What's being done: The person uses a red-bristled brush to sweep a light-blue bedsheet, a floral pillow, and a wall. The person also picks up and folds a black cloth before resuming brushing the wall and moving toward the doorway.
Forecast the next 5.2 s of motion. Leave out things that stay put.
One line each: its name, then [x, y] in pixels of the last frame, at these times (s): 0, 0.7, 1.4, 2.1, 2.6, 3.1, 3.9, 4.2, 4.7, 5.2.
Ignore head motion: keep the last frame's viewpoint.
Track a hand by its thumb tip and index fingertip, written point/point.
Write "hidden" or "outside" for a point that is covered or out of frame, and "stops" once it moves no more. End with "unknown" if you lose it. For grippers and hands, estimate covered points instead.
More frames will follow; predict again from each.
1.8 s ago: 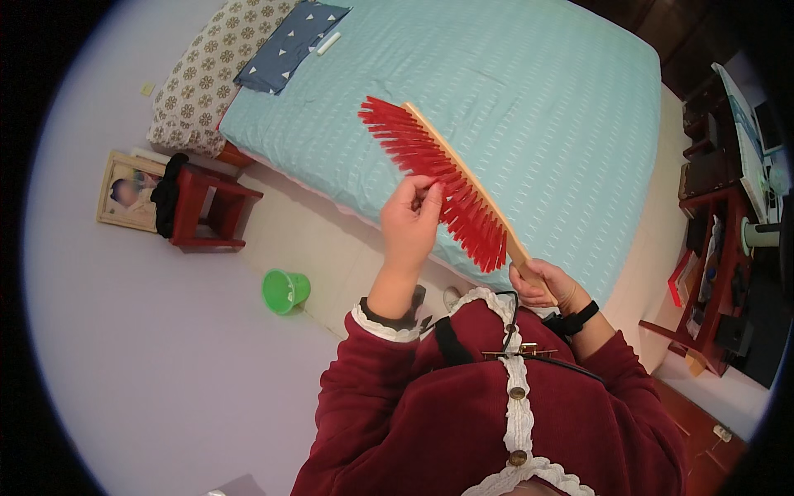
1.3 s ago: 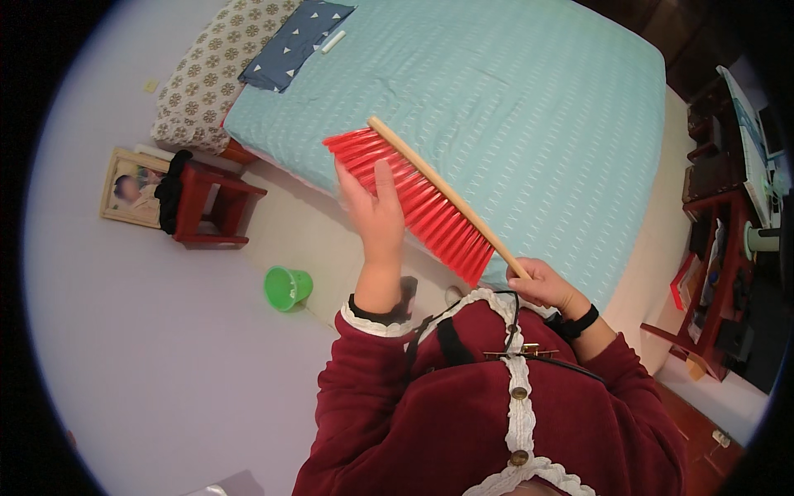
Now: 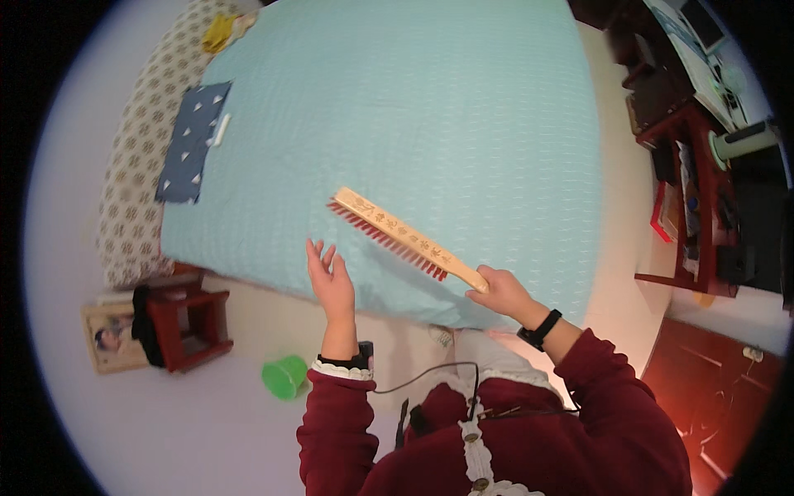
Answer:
wooden brush with red bristles: [403, 242] [520, 120] [478, 124] [410, 114] [266, 241] [360, 127] [340, 133] [219, 309] [311, 130] [201, 209]
left hand: [335, 258]/[309, 241] [415, 310]/[396, 292] [388, 298]/[377, 278] [318, 276]/[303, 266] [333, 296]/[318, 281] [331, 293]/[324, 273] [290, 279]/[285, 260] [275, 294]/[277, 282] [248, 262]/[243, 250] [249, 265]/[248, 257]
right hand: [472, 293]/[483, 283] [508, 151]/[516, 154] [469, 163]/[474, 165] [409, 170]/[415, 171] [301, 247]/[301, 245] [359, 172]/[365, 172] [331, 168]/[334, 172] [240, 289]/[240, 287] [302, 154]/[305, 157] [228, 221]/[230, 215]

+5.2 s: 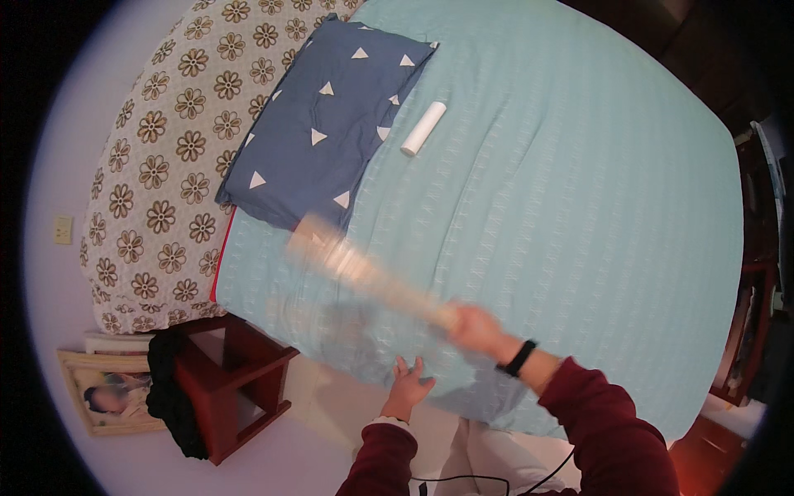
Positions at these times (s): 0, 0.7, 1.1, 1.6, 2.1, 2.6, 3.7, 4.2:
wooden brush with red bristles: [360, 273] [363, 323] [512, 241] [513, 246] [287, 338] [264, 252] [447, 283] [493, 271]
left hand: [434, 382]/[417, 358] [429, 385]/[414, 360] [435, 385]/[421, 356] [323, 357]/[323, 356] [230, 293]/[223, 285] [226, 301]/[226, 300] [240, 270]/[244, 267] [297, 234]/[298, 231]
right hand: [447, 329]/[445, 314] [458, 350]/[451, 341] [499, 309]/[508, 304] [484, 326]/[487, 331] [341, 383]/[344, 373] [304, 298]/[308, 289] [425, 357]/[434, 353] [474, 351]/[481, 347]

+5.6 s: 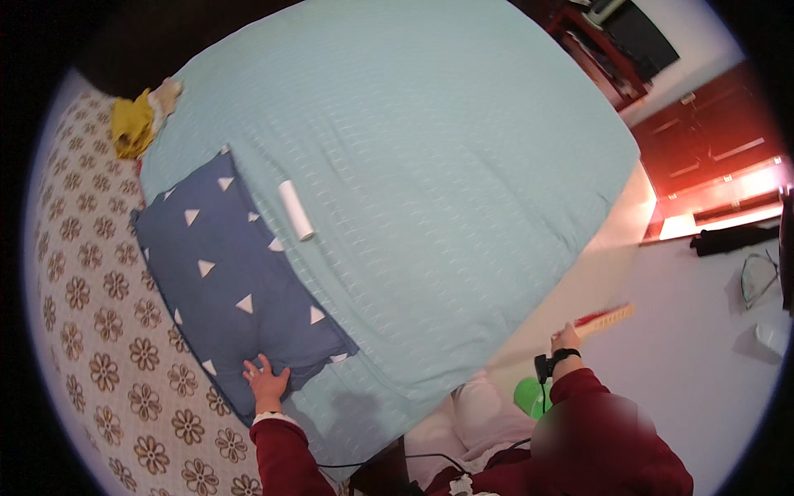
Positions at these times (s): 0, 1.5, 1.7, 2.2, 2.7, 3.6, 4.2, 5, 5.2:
wooden brush with red bristles: [603, 320] [583, 245] [635, 272] [456, 255] [662, 225] [605, 141] [634, 143] [646, 147] [640, 146]
left hand: [288, 372]/[259, 355] [436, 373]/[417, 353] [433, 369]/[418, 351] [500, 322]/[495, 299] [549, 284]/[530, 262] [547, 283]/[526, 267] [600, 218]/[589, 204] [598, 223]/[580, 209] [596, 224]/[578, 210]
right hand: [567, 321]/[567, 328] [573, 283]/[575, 289] [606, 278]/[603, 285] [498, 286]/[490, 279] [644, 229]/[642, 233] [609, 184]/[608, 186] [638, 166]/[640, 173] [641, 151]/[638, 158] [642, 171]/[639, 174]

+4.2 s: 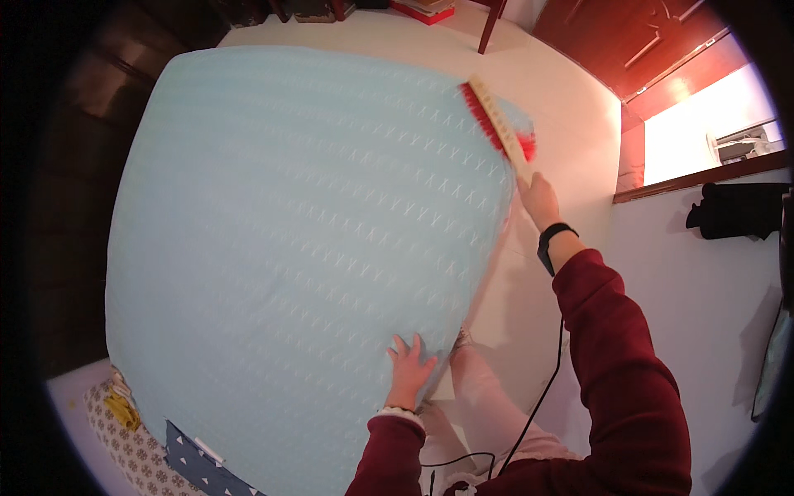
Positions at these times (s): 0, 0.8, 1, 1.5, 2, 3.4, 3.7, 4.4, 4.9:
wooden brush with red bristles: [496, 126] [532, 112] [505, 134] [608, 200] [477, 288] [345, 451] [325, 374] [300, 465] outside
left hand: [433, 360]/[415, 336] [437, 363]/[411, 340] [434, 363]/[410, 340] [425, 380]/[400, 358] [412, 398]/[396, 380] [387, 493]/[386, 491] [419, 485]/[420, 482] outside outside
right hand: [519, 178]/[531, 183] [520, 133]/[519, 148] [520, 205]/[519, 207] [586, 222]/[579, 235] [472, 322]/[463, 339] [405, 455]/[405, 440] [367, 400]/[374, 395] [325, 469]/[330, 469] outside

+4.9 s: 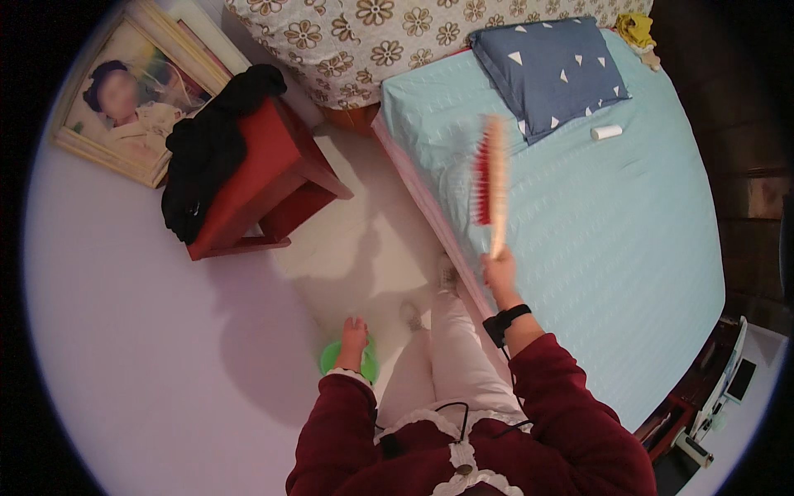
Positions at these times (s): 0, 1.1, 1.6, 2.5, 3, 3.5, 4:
wooden brush with red bristles: [493, 184] outside outside outside outside outside outside
left hand: [359, 319]/[352, 317] [279, 86]/[301, 94] [215, 41]/[232, 50] outside outside outside outside
right hand: [486, 255]/[491, 256] outside [340, 20]/[348, 15] outside outside outside outside/[555, 5]

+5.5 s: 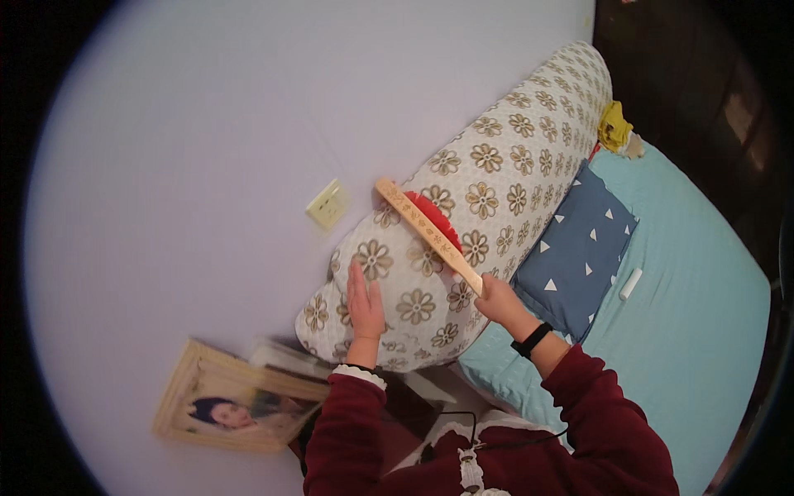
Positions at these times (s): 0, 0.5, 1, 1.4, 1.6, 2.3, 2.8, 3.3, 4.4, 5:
wooden brush with red bristles: [429, 231] [352, 344] [374, 357] [417, 377] [390, 382] [529, 361] [535, 351] [524, 394] stops
black cloth: [325, 449] [325, 449] [325, 449] [325, 449] [325, 449] [325, 449] [333, 440] outside outside hidden
left hand: [374, 281]/[355, 262] [314, 346]/[317, 336] [329, 397]/[347, 389] [332, 426]/[347, 423] [333, 443]/[339, 443] [350, 456]/[323, 450] [324, 468]/[322, 464] outside outside unknown
right hand: [478, 296]/[484, 286] [438, 380]/[440, 373] [460, 377]/[461, 370] [483, 364]/[480, 361] [470, 374]/[467, 369] [576, 393]/[576, 385] [569, 398]/[573, 392] outside/[381, 488] outside unknown

